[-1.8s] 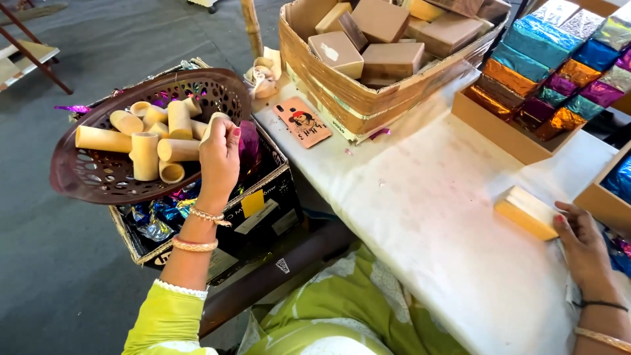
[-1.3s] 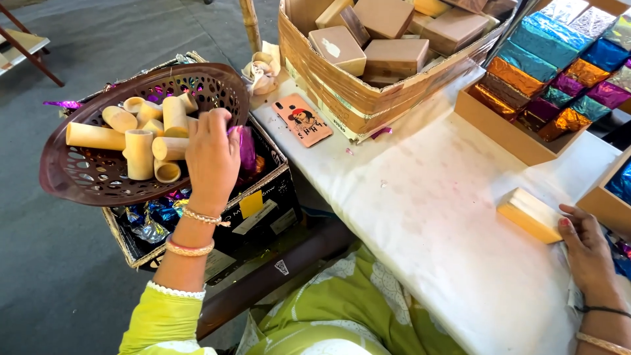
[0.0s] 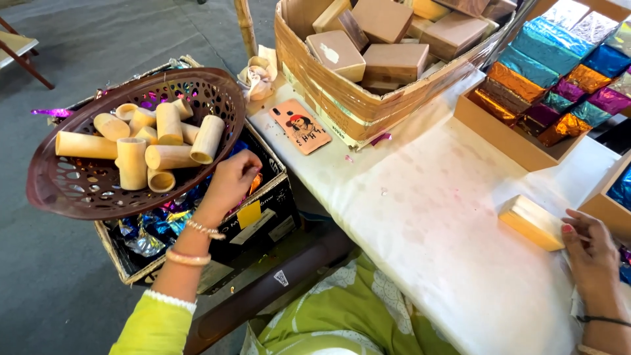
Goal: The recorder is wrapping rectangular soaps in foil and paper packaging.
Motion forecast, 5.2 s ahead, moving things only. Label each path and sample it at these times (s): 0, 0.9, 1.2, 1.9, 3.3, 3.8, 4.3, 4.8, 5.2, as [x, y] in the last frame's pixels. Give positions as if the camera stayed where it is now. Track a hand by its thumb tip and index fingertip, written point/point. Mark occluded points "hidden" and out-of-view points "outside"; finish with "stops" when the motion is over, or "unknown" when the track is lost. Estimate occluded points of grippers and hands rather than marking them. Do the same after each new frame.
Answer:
orange and silver foil sheet: [254, 183] [253, 179] [256, 178] [272, 173] [291, 166] [277, 171] [285, 173] [302, 131] [319, 128]
left hand: [259, 171]/[257, 167] [245, 170]/[241, 165] [245, 188]/[251, 153] [236, 187]/[236, 175] [259, 169]/[252, 152] [251, 177]/[242, 176] [252, 178]/[251, 168] [253, 182]/[246, 180] [270, 184]/[262, 188]
right hand: [563, 229]/[566, 218] [252, 198]/[261, 174] [265, 192]/[265, 176] [292, 171]/[293, 166] [294, 164]/[301, 159] [293, 175]/[294, 167] [295, 176]/[292, 159] [356, 140]/[354, 133] [372, 146]/[367, 138]

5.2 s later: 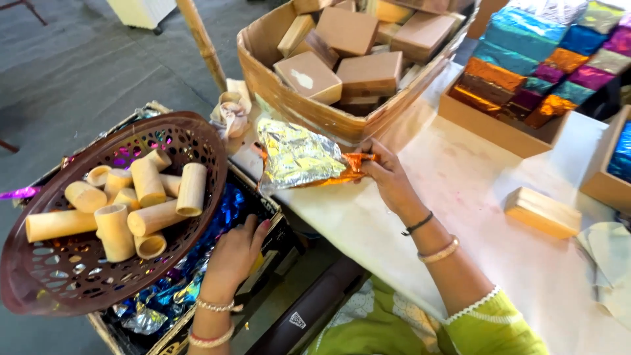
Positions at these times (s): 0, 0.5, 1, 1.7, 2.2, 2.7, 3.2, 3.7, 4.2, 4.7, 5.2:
orange and silver foil sheet: [304, 158] [465, 218] [511, 267] [532, 267] [529, 276] [531, 273] [524, 272] [519, 270] [518, 279] [516, 275] [520, 252]
left hand: [265, 226]/[257, 231] [240, 233]/[260, 214] [583, 288]/outside [557, 238]/[561, 223] [551, 234]/[547, 224] [566, 228]/[558, 222] [573, 231]/[571, 222] [567, 230]/[564, 229] [562, 248]/[574, 241] [567, 249]/[580, 242] [564, 231]/[574, 224]
right hand: [363, 164]/[357, 157] [541, 233]/[536, 219] [566, 261]/[580, 246] [583, 255]/[615, 239] [590, 252]/[597, 248] [606, 251]/[606, 253] [582, 252]/[587, 250] [581, 252]/[583, 251] [585, 255]/[601, 249] [569, 257]/[594, 246] [575, 259]/[596, 253]

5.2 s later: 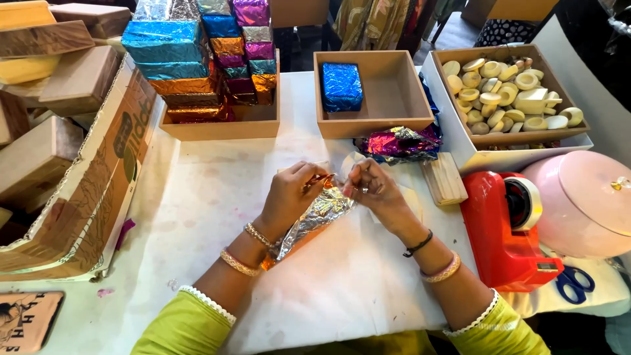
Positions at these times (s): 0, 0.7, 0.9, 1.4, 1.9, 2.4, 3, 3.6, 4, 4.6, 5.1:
orange and silver foil sheet: [313, 219] [318, 225] [323, 235] [329, 232] [329, 225] [327, 234] [331, 231] [328, 241] [329, 240] [329, 245] [344, 257]
left hand: [324, 181]/[324, 173] [329, 181]/[325, 181] [335, 186]/[330, 180] [325, 174]/[319, 180] [327, 176]/[322, 174] [332, 189]/[330, 177] [340, 193]/[330, 171] [343, 205]/[336, 165] [346, 209]/[342, 172] [350, 208]/[342, 174] [364, 230]/[363, 181]
right hand: [347, 194]/[354, 180] [344, 188]/[354, 179] [346, 187]/[351, 180] [357, 176]/[358, 172] [370, 173]/[366, 162] [346, 188]/[344, 180] [354, 177]/[354, 177] [346, 200]/[341, 186] [352, 195]/[349, 183] [349, 195]/[345, 185] [365, 173]/[365, 170]

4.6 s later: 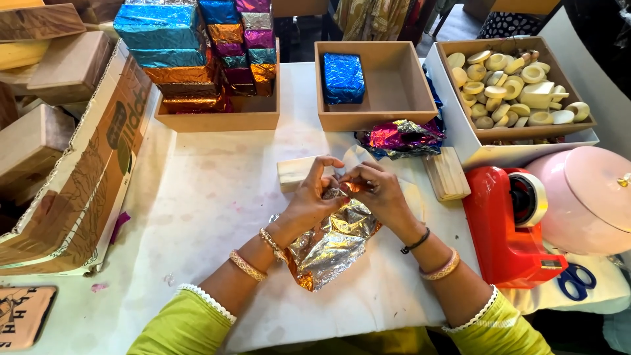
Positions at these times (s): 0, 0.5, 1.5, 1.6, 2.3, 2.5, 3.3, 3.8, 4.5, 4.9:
orange and silver foil sheet: [328, 240] [344, 253] [330, 230] [332, 226] [323, 237] [326, 233] [336, 238] stops
left hand: [349, 202]/[342, 167] [364, 225]/[364, 175] [336, 182]/[332, 169] [333, 180]/[330, 168] [333, 208]/[346, 194] [332, 205]/[341, 188] [332, 217]/[316, 203] [314, 181]/[311, 180] [311, 181]/[319, 177] [304, 183]/[309, 179]
right hand: [349, 190]/[345, 179] [365, 167]/[365, 164] [350, 177]/[349, 178] [347, 179]/[348, 178] [348, 180]/[354, 165] [355, 173]/[368, 159] [367, 179]/[363, 173] [340, 215]/[335, 198] [341, 215]/[342, 187] [339, 216]/[334, 194]

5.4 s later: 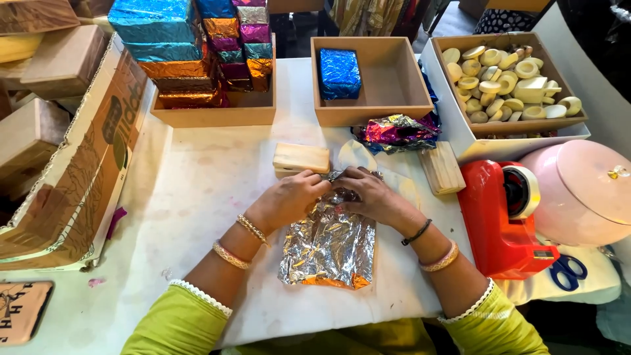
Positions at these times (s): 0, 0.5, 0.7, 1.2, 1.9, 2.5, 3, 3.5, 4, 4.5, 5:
orange and silver foil sheet: [329, 234] [330, 228] [331, 229] [322, 219] [333, 226] [334, 230] [322, 230] [334, 231] [333, 233] [333, 232] [338, 231]
left hand: [315, 203]/[325, 190] [318, 206]/[318, 193] [319, 206]/[321, 193] [329, 216]/[323, 194] stops
right hand: [337, 212]/[333, 187] [358, 191]/[361, 175] [360, 177]/[362, 166] [376, 158]/[376, 163] [379, 163]/[386, 159] [526, 243]/[532, 244] [544, 244]/[546, 243] [539, 240]/[545, 240] [532, 242]/[536, 239] [544, 251]/[555, 240] [529, 262]/[548, 265]

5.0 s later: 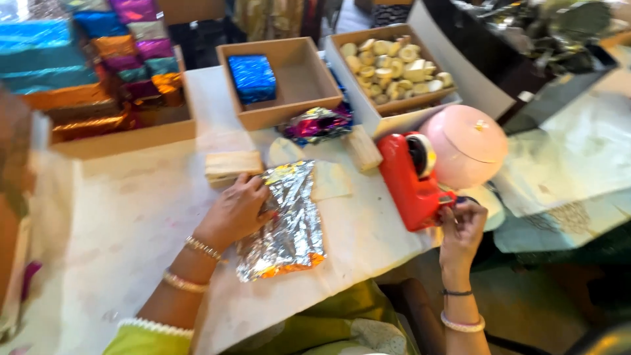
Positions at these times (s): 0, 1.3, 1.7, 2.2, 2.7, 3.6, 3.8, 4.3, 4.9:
left hand: [274, 216]/[263, 198] [271, 219]/[262, 187] [264, 200]/[260, 183] [262, 186]/[258, 184] [259, 187]/[257, 183] [281, 205]/[262, 179] stops
right hand: [443, 210]/[456, 208] [264, 186]/[261, 165] [271, 172]/[273, 171] [270, 174]/[265, 172] [271, 183]/[266, 175] [275, 179]/[277, 179] [274, 182]/[276, 179] [269, 185]/[273, 179] [272, 187]/[276, 168]

